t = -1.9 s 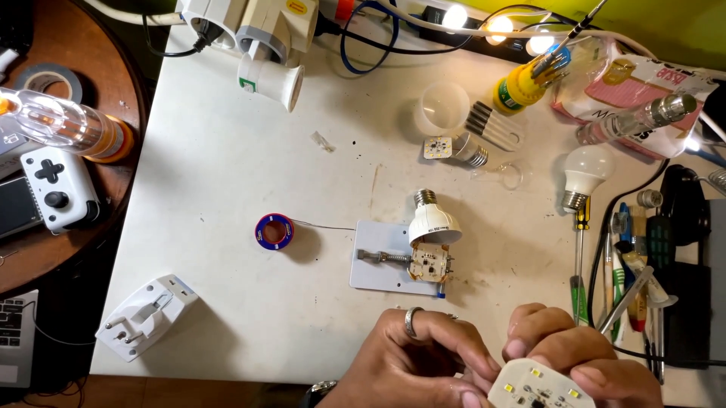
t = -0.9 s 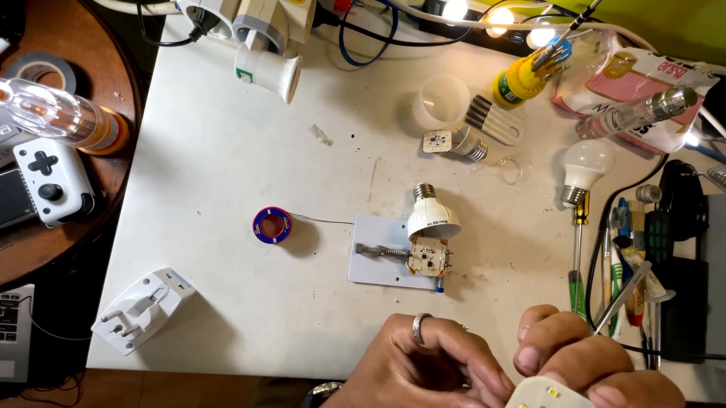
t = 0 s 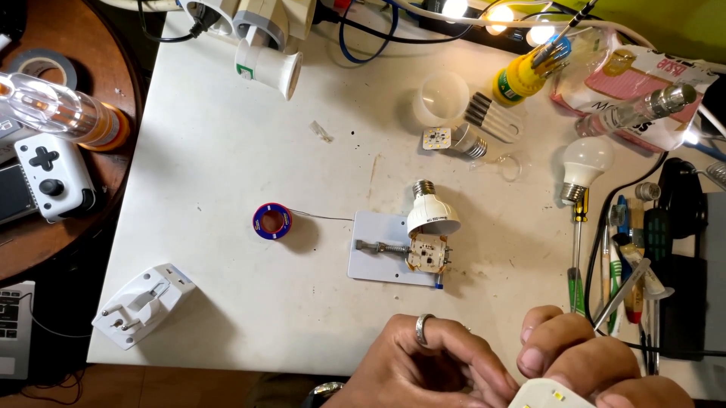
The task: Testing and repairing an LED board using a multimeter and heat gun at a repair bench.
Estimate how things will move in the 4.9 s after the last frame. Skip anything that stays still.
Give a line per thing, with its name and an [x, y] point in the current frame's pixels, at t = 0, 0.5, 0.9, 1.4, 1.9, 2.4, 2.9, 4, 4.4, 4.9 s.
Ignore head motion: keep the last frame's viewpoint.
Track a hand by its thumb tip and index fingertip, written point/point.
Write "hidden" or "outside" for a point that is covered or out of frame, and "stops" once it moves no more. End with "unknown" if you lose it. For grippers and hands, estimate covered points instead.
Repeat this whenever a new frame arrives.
white LED board with red wires: [549, 399] [554, 405] outside [568, 295] [540, 243] [552, 250] stops
circuit board holder with clamped open bulb: [403, 247] [403, 247] [403, 247] [403, 247] [412, 249] [415, 254] [475, 312] [537, 378] [540, 381] [534, 379]
left hand: outside/[503, 383] outside/[502, 388] outside/[506, 389] [433, 303]/[432, 283] [384, 256]/[385, 238] [385, 252]/[387, 245] [425, 303]/[428, 300] [486, 373]/[484, 379] [489, 378]/[488, 382] [493, 384]/[492, 386]
right hand: outside outside outside [554, 316]/[585, 271] [497, 282]/[518, 235] [436, 302]/[453, 245] [501, 389]/[568, 272] outside/[711, 345] [707, 355]/[624, 334] [649, 347]/[594, 339]

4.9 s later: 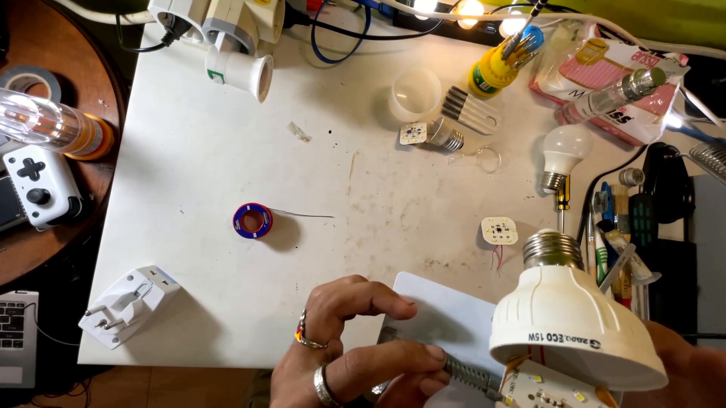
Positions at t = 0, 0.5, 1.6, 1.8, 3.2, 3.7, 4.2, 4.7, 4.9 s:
white LED board with red wires: [499, 230] [499, 230] [499, 230] [518, 244] outside hidden hidden outside outside
circuit board holder with clamped open bulb: [508, 362] [500, 359] [375, 240] [376, 243] [370, 251] stops
left hand: [442, 358]/[436, 358] [429, 351]/[426, 350] [344, 245]/[346, 231] [346, 251]/[343, 226] [468, 407]/[466, 359] outside outside outside outside
right hand: [631, 331]/[581, 326] outside/[689, 328] [494, 252]/[523, 212] [490, 260]/[510, 223] [479, 384]/[492, 334] outside/[470, 360] outside/[453, 367] outside/[443, 368] outside/[431, 353]

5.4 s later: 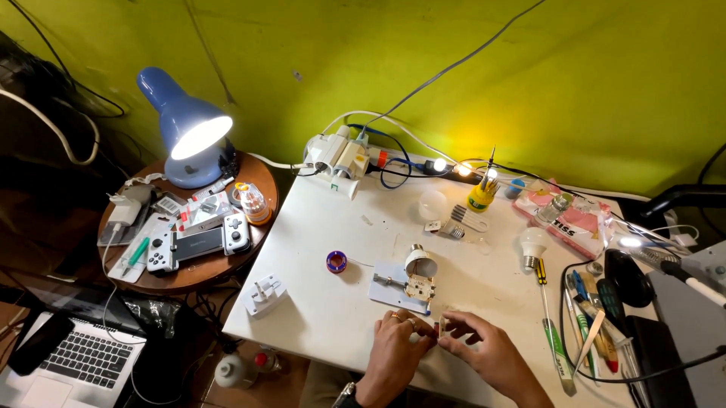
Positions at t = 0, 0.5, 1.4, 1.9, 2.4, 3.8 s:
white LED board with red wires: [440, 330] [446, 336] [455, 336] [464, 337] [477, 340] [482, 315]
left hand: [434, 342]/[436, 335] [434, 345]/[435, 340] [443, 346]/[447, 342] [449, 346]/[449, 343] [452, 353]/[451, 351] [441, 335]/[442, 333]
right hand: [440, 341]/[440, 317] [442, 350]/[443, 325] [452, 349]/[449, 328] [464, 344]/[460, 326] [479, 349]/[473, 330] [484, 322]/[477, 306]

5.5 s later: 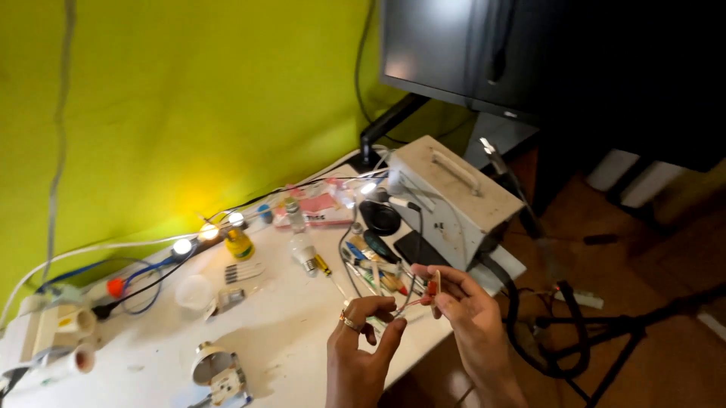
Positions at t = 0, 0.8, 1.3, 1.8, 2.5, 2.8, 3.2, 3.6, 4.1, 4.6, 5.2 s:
metal tweezers: [375, 287] [375, 287] [375, 287] [375, 287] [375, 287] [375, 287] [375, 287] [375, 287] [375, 287] [375, 287] [368, 274]
right hand: [438, 294]/[428, 270] [510, 276]/[500, 264] [533, 269]/[526, 258] [524, 247]/[513, 243] [527, 257]/[519, 244] [520, 251]/[515, 238] [523, 253]/[518, 237] [513, 244]/[513, 239] [469, 279]/[464, 277] [381, 266]/[384, 247] [374, 291]/[376, 278]

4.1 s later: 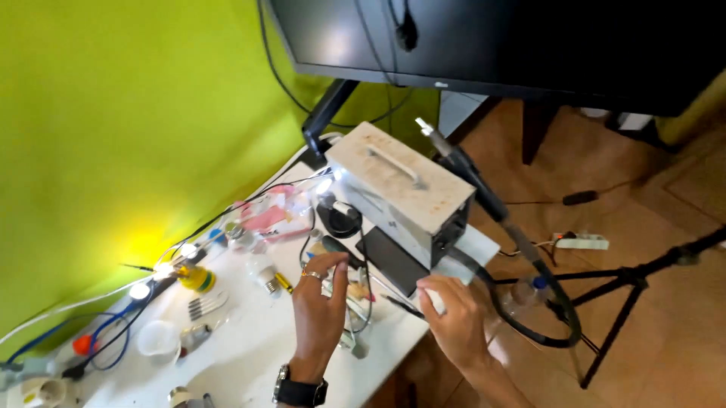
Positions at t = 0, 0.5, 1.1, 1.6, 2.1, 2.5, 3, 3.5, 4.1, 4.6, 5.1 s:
white LED board with red wires: hidden hidden hidden hidden hidden [325, 338] [392, 334] [395, 349] [351, 316] [328, 305] [279, 349]
metal tweezers: [339, 295] [339, 295] [339, 283] [395, 261] [422, 289] [450, 316] [484, 318] [502, 304] [433, 275] [411, 291] [333, 332]
left hand: [341, 265]/[346, 257] [334, 296]/[322, 277] [319, 279]/[306, 270] [311, 299]/[313, 290] [305, 334]/[307, 328] [312, 333]/[319, 323] [371, 338]/[377, 319] [351, 348]/[372, 324] [319, 312]/[337, 296] [304, 307]/[319, 295] [267, 355]/[274, 338]
right hand: [422, 288]/[419, 285] [337, 281]/[339, 258] [335, 308]/[336, 292] [371, 287]/[371, 278] [385, 300]/[377, 304] [413, 323]/[400, 309] [420, 362]/[444, 319] [428, 364]/[463, 311] [376, 341]/[393, 290] [344, 329]/[359, 283] [281, 357]/[287, 334]

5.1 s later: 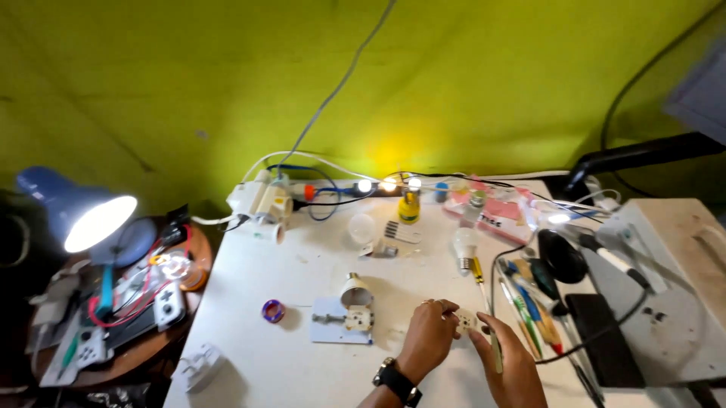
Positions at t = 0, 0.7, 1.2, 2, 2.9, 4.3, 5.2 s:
metal tweezers: [496, 346] hidden hidden hidden hidden [335, 330] hidden
teal digital multimeter: [107, 290] [107, 290] [107, 290] [85, 294] outside hidden [409, 293]
red and black test leads: [125, 306] [125, 306] [125, 306] hidden outside outside [369, 341]
left hand: [453, 317]/[458, 308] [404, 330]/[411, 320] [230, 330]/[242, 325] [53, 322]/[51, 314] outside unknown
right hand: [476, 332]/[477, 316] [469, 326]/[447, 284] [429, 293]/[423, 275] [67, 307]/[101, 292] outside [382, 225]/[386, 161] [373, 330]/[426, 288]

